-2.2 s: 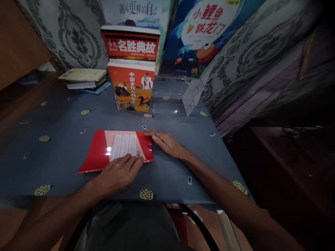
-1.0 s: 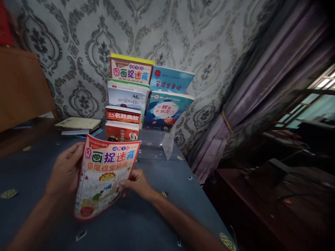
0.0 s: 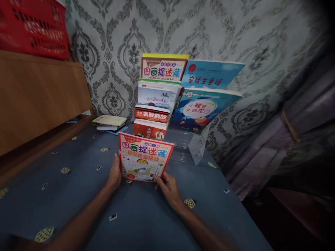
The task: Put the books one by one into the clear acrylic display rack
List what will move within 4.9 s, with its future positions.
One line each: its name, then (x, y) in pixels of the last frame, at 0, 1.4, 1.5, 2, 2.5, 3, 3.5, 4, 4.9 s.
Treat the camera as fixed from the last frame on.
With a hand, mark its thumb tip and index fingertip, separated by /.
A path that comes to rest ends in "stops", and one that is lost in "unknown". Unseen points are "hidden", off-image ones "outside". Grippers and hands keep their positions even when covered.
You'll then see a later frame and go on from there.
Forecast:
red-bordered picture puzzle book: (143, 160) (201, 142) (204, 138) (216, 96) (204, 99) (197, 112) stops
left hand: (118, 150)/(130, 152) (187, 129)/(179, 128) (191, 124)/(183, 125) (190, 98)/(190, 99) unknown
right hand: (153, 175)/(149, 174) (222, 151)/(207, 153) (226, 146)/(210, 148) (225, 112)/(217, 114) (213, 111)/(207, 109) (210, 117)/(209, 113) (210, 116)/(211, 113) (209, 115)/(208, 113) (209, 115)/(206, 113)

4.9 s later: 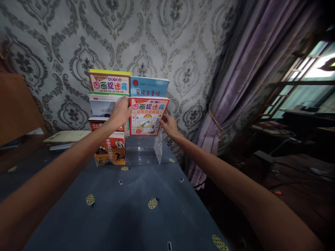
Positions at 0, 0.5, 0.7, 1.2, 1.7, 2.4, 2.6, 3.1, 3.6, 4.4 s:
cream and green paperback: (68, 136) (68, 136) (68, 136) (68, 136) (68, 136) (69, 134) (70, 134) (53, 166) (60, 228) (72, 240)
left hand: (131, 106)/(131, 103) (130, 105)/(132, 105) (129, 106)/(130, 107) (106, 113)/(107, 113) (62, 146)/(62, 145) (81, 141)/(84, 139) (80, 141)/(84, 139) (51, 188)/(66, 182) (116, 238)/(119, 220) (54, 217)/(66, 197)
right hand: (158, 119)/(157, 118) (159, 120)/(157, 117) (159, 120)/(157, 118) (159, 124)/(160, 121) (127, 182)/(123, 183) (110, 195)/(107, 199) (111, 195)/(107, 200) (109, 196)/(105, 200) (84, 201)/(80, 191) outside/(56, 215)

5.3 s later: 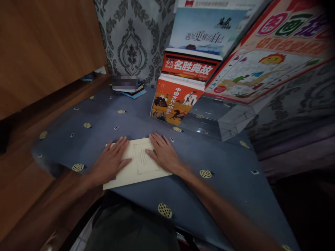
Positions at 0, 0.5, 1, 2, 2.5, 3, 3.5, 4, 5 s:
cream and green paperback: (137, 161) (137, 161) (137, 161) (144, 152) (157, 140) (141, 157) (143, 157) (143, 157) (148, 157)
left hand: (130, 159)/(129, 142) (119, 151)/(119, 139) (114, 147)/(118, 142) (96, 146)/(124, 149) (137, 143)/(134, 140) (136, 134)/(127, 141) (133, 133)/(129, 137) (156, 162)/(153, 144) (134, 143)/(138, 135)
right hand: (145, 149)/(147, 136) (131, 184)/(133, 157) (100, 195)/(97, 181) (146, 173)/(133, 164) (214, 129)/(213, 126) (152, 171)/(147, 161) (152, 146)/(154, 135) (161, 145)/(157, 136) (166, 160)/(164, 149)

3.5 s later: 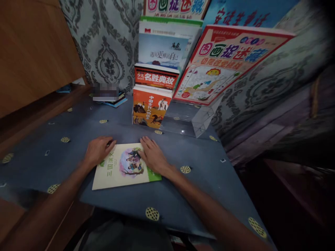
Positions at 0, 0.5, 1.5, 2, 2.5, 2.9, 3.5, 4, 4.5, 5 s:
left hand: (115, 141)/(113, 145) (141, 166)/(137, 149) (118, 151)/(122, 142) (118, 135)/(119, 132) (115, 133)/(117, 130) (115, 134)/(117, 131) (115, 135)/(117, 131) (111, 139)/(109, 134) (117, 149)/(116, 139) (119, 150)/(118, 140)
right hand: (136, 151)/(138, 140) (144, 149)/(141, 141) (150, 163)/(147, 152) (122, 180)/(115, 168) (124, 144)/(123, 134) (132, 144)/(134, 134) (136, 177)/(138, 158) (136, 177)/(139, 157) (127, 172)/(125, 156) (135, 144)/(141, 133)

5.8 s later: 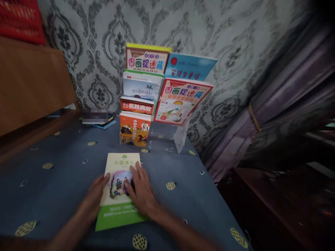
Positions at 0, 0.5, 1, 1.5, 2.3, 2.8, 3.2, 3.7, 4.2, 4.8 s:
cream and green paperback: (121, 185) (131, 178) (151, 163) (131, 182) (132, 177) stops
left hand: (112, 174)/(115, 172) (114, 165)/(115, 164) (138, 145)/(139, 148) (130, 161)/(128, 165) (122, 164)/(124, 162) (125, 164)/(128, 159) (144, 165)/(149, 160) (141, 209)/(153, 205) (135, 216)/(153, 214) (140, 202)/(153, 199)
right hand: (125, 183)/(130, 167) (149, 168)/(140, 165) (173, 157)/(159, 151) (149, 167)/(144, 164) (121, 161)/(118, 153) (146, 155)/(141, 149) (148, 153)/(141, 148) (147, 154)/(141, 150) (140, 168)/(137, 158) (135, 167)/(132, 157)

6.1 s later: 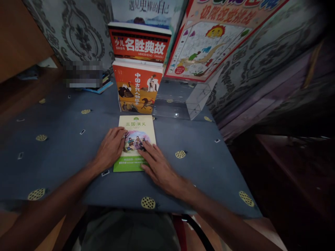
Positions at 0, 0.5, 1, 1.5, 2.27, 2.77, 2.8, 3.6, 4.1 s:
cream and green paperback: (136, 141) (136, 141) (138, 141) (138, 142) (135, 144) (137, 144) (137, 144) (136, 151) (147, 152)
left hand: (123, 138)/(128, 133) (123, 138)/(128, 132) (122, 140)/(132, 132) (126, 143)/(139, 137) (157, 128)/(142, 137) (155, 130)/(144, 138) (156, 131)/(144, 139) (123, 123)/(127, 124) (123, 120)/(126, 129)
right hand: (140, 166)/(136, 152) (148, 154)/(146, 138) (149, 155)/(151, 132) (165, 140)/(162, 132) (143, 159)/(149, 130) (150, 153)/(154, 130) (150, 152)/(154, 130) (158, 141)/(150, 139) (174, 151)/(159, 143)

